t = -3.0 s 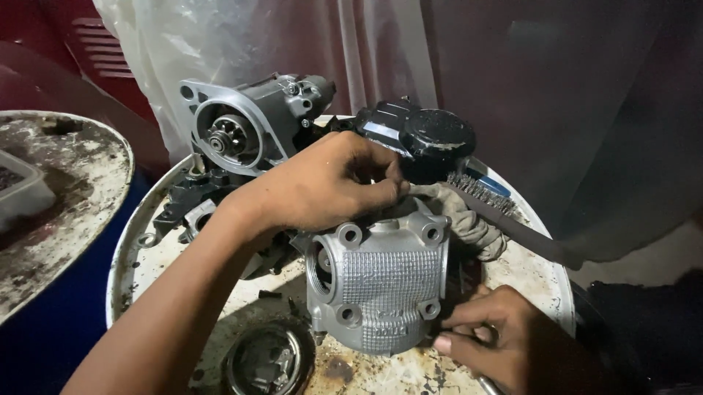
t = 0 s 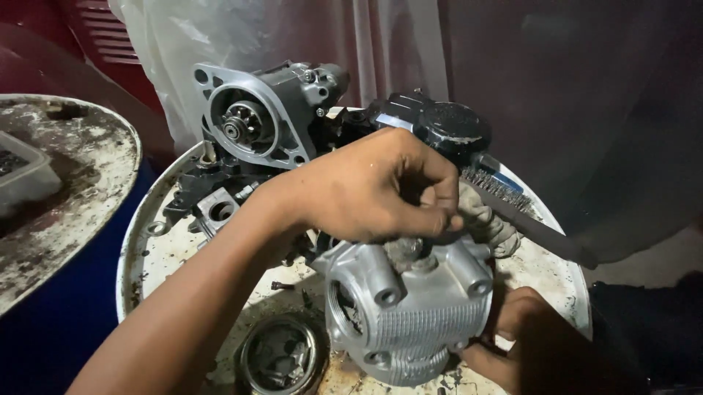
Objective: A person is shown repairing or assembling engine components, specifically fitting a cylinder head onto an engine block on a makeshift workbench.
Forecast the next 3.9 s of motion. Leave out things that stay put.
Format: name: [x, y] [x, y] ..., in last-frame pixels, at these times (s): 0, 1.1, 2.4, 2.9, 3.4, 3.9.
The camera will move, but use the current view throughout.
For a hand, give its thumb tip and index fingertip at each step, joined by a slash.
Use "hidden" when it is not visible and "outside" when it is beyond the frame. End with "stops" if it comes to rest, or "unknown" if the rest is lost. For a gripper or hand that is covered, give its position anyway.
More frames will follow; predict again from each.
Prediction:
silver finned cylinder head: [406, 305] [401, 288] [417, 312] [418, 312] [400, 309] [397, 296]
left hand: [456, 231]/[428, 233] [451, 210]/[429, 216] [463, 293]/[437, 274] [457, 276]/[440, 266] [455, 246]/[437, 249] [452, 224]/[442, 232]

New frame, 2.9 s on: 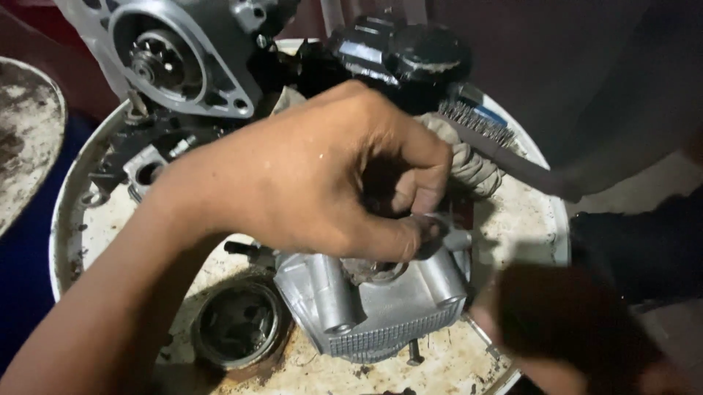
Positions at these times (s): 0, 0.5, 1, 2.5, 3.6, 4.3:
silver finned cylinder head: [376, 291] [369, 274] [368, 259] [364, 256] [379, 290] [380, 291]
left hand: [424, 241]/[402, 232] [422, 202]/[399, 208] [420, 174]/[407, 184] [416, 173]/[400, 181] [423, 240]/[414, 246] [422, 237]/[418, 243]
right hand: [492, 307]/[492, 281] [436, 314]/[439, 317] [444, 308]/[448, 313] [422, 312]/[476, 319] [472, 275]/[480, 289] [475, 282]/[478, 292]

